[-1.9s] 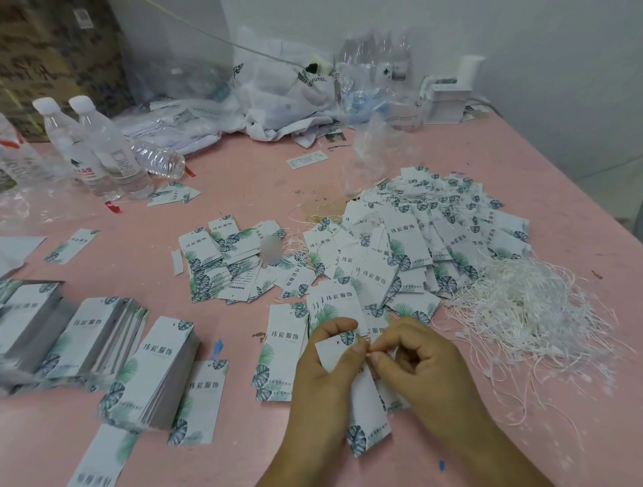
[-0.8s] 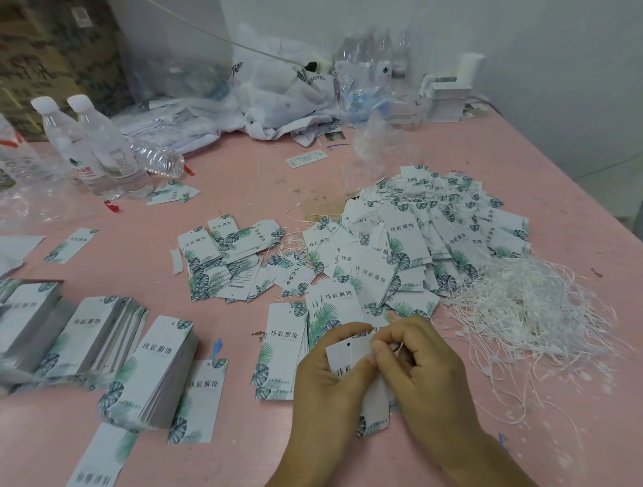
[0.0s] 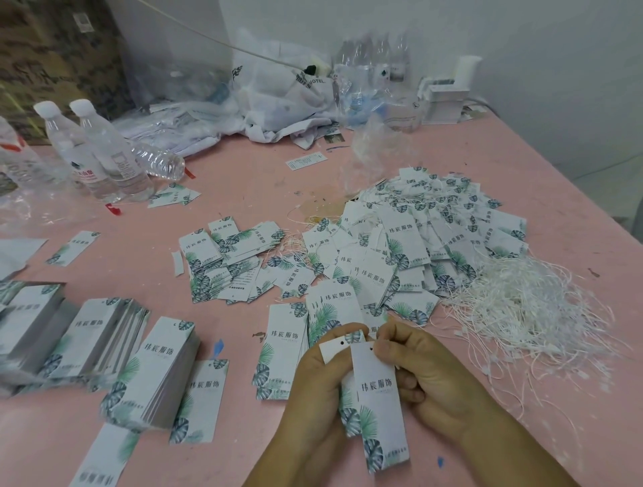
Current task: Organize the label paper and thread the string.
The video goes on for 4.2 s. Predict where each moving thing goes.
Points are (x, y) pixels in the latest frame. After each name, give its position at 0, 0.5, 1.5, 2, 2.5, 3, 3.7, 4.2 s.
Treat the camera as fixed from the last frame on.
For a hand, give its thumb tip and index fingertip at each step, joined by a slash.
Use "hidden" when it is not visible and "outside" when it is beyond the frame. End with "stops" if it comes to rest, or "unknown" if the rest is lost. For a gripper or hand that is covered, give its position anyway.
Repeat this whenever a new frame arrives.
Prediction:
pair of leaf-print paper tags: (376, 402) (373, 392) (357, 385) (363, 382) (368, 376) (378, 384) (381, 373) (346, 350)
white tag string: (396, 363) (401, 354) (364, 341) (405, 359) (407, 360) (415, 353) (386, 339) (356, 325)
left hand: (372, 349)/(371, 331) (364, 347)/(353, 327) (365, 342)/(348, 328) (356, 365)/(356, 336) (373, 361)/(377, 345) (379, 351)/(391, 338) (323, 323)/(327, 321) (285, 309)/(288, 310)
right hand: (372, 348)/(383, 348) (386, 345)/(379, 336) (371, 347)/(362, 336) (366, 351)/(366, 349) (368, 352)/(370, 351) (377, 345)/(377, 344) (439, 296)/(411, 301) (410, 323)/(395, 315)

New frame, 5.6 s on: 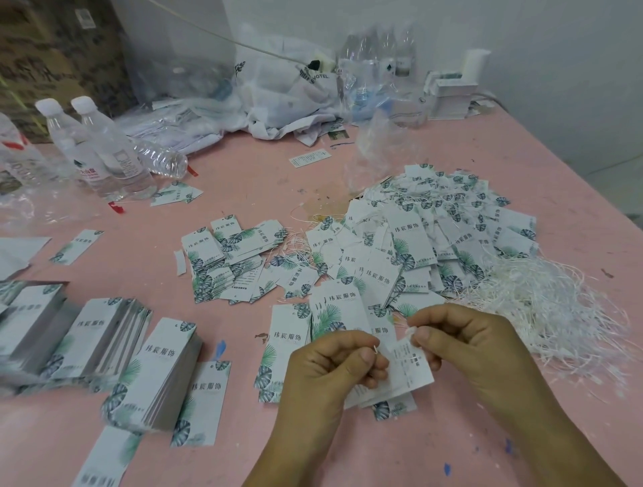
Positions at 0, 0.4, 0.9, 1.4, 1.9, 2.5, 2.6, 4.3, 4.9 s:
pair of leaf-print paper tags: (397, 372) (397, 374) (391, 377) (390, 378) (390, 378) (391, 380) (391, 380) (371, 362) (390, 347)
white tag string: (392, 344) (396, 346) (387, 351) (386, 355) (385, 355) (386, 357) (386, 357) (307, 314) (358, 332)
left hand: (375, 356)/(377, 342) (388, 368)/(386, 352) (379, 358)/(381, 358) (381, 362)/(383, 363) (380, 361)/(381, 363) (382, 362)/(381, 363) (383, 361)/(380, 361) (286, 307)/(297, 307) (373, 356)/(377, 363)
right hand: (413, 334)/(407, 321) (413, 348)/(400, 329) (393, 353)/(391, 337) (399, 359)/(387, 338) (397, 359)/(385, 340) (392, 357)/(382, 349) (392, 357)/(381, 348) (367, 359)/(349, 341) (387, 337)/(378, 313)

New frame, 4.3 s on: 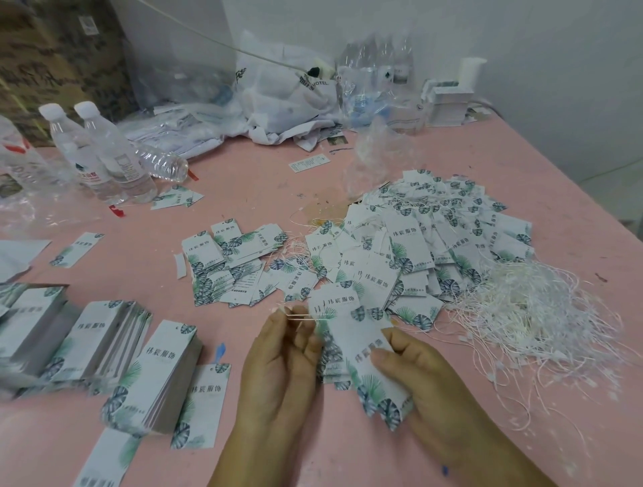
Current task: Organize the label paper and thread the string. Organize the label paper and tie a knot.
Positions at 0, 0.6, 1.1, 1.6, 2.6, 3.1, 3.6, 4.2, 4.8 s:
pair of leaf-print paper tags: (370, 363) (389, 349) (405, 237) (409, 240) stops
white tag string: (306, 316) (357, 334) hidden hidden hidden hidden hidden hidden hidden
long leaf-print paper tag: (283, 352) (283, 352) (283, 352) (283, 352) (287, 353) (310, 340) (327, 351) (345, 365) (351, 372)
short leaf-print paper tag: (337, 304) (337, 304) (337, 304) (337, 304) (353, 321) (397, 314) (376, 329) (337, 302) (350, 314)
left hand: (286, 309)/(297, 310) (372, 358)/(376, 365) (361, 350)/(369, 345) (308, 331)/(309, 319) (282, 330)/(273, 333) (295, 319)/(297, 323) (328, 329)/(329, 312) (348, 346)/(353, 315) (354, 349)/(347, 308)
right hand: (366, 361)/(348, 344) (386, 339)/(376, 316) (422, 229)/(415, 210) (385, 304)/(380, 287) (358, 326)/(374, 335) (405, 331)/(394, 319) (379, 353)/(369, 330) (359, 369)/(339, 349) (469, 344)/(465, 342)

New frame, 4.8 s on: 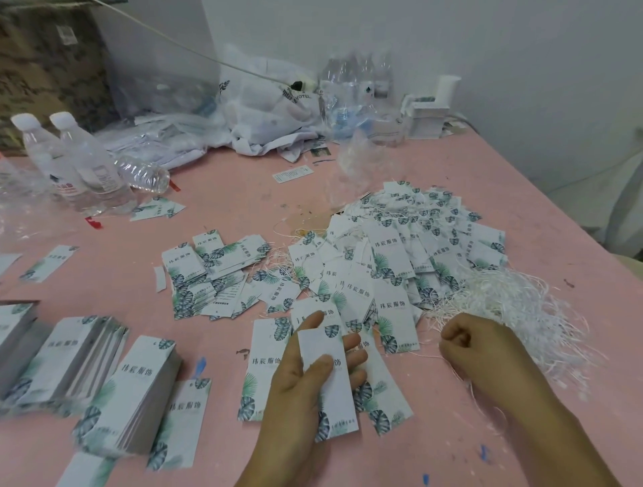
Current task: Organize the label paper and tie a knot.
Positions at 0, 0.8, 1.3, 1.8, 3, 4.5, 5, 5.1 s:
long leaf-print paper tag: (332, 384) (337, 416) (327, 413) (317, 409) (341, 429) (349, 406) (348, 423) (352, 429)
short leaf-print paper tag: (327, 326) hidden hidden hidden hidden (329, 374) (315, 374) (318, 378)
white tag string: (442, 353) (408, 333) (369, 342) (327, 351) (354, 368) (369, 356) (388, 395) (391, 399)
left hand: (335, 360)/(328, 319) (361, 378)/(356, 361) unknown
right hand: (448, 351)/(444, 350) (412, 318)/(410, 309) unknown

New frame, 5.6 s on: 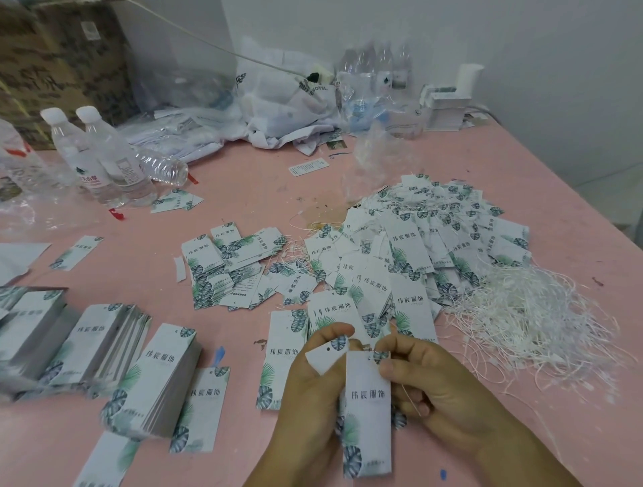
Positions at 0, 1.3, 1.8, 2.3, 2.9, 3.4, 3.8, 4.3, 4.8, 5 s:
long leaf-print paper tag: (368, 412) (392, 442) (394, 440) (399, 441) (374, 395) (359, 377) (353, 397) (368, 404) (358, 407) (360, 407)
short leaf-print paper tag: (332, 362) (358, 387) (359, 393) (367, 384) (334, 381) (347, 373) (348, 395) hidden hidden hidden
white tag string: (406, 392) (369, 362) (406, 362) (383, 345) (369, 347) (360, 342) (362, 378) (388, 350) (381, 360) (378, 360)
left hand: (369, 357)/(359, 332) (366, 380)/(365, 369) (370, 361)/(379, 367) (375, 349)/(373, 366) (308, 323)/(326, 335) (300, 318)/(307, 329) (324, 322)/(325, 328) (384, 379)/(377, 353) (376, 363)/(377, 357) (377, 363)/(377, 364)
right hand: (373, 375)/(374, 360) (368, 367)/(363, 362) (363, 363)/(374, 358) (378, 359)/(376, 347) (415, 331)/(402, 314) (422, 344)/(412, 313) (411, 359)/(399, 351) (426, 359)/(398, 338) (389, 352)/(377, 336) (387, 357)/(377, 341)

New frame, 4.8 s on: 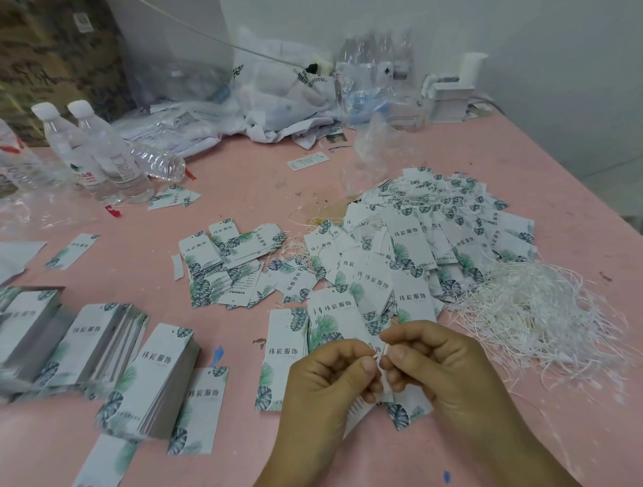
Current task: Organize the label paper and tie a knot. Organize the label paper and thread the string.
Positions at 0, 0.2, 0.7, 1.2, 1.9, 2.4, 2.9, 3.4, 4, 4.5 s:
long leaf-print paper tag: (359, 410) (361, 410) (363, 409) (363, 408) (362, 410) (364, 410) (355, 386) (340, 400) (374, 344) (439, 256)
white tag string: (383, 362) (379, 361) (378, 362) (378, 363) (375, 363) (378, 366) (357, 349) (277, 334) hidden hidden
left hand: (377, 365)/(379, 358) (378, 365)/(379, 365) (377, 366)/(380, 369) (377, 365)/(380, 371) (374, 366)/(375, 369) (379, 365)/(377, 366) (358, 353)/(353, 358) (274, 306)/(278, 303) (375, 360)/(375, 355) (358, 354)/(367, 341)
right hand: (391, 354)/(378, 336) (389, 359)/(379, 342) (380, 358)/(373, 348) (385, 358)/(374, 349) (379, 362)/(371, 352) (381, 368)/(371, 360) (389, 354)/(376, 325) (345, 405)/(338, 395) (378, 357)/(361, 326) (440, 264)/(433, 248)

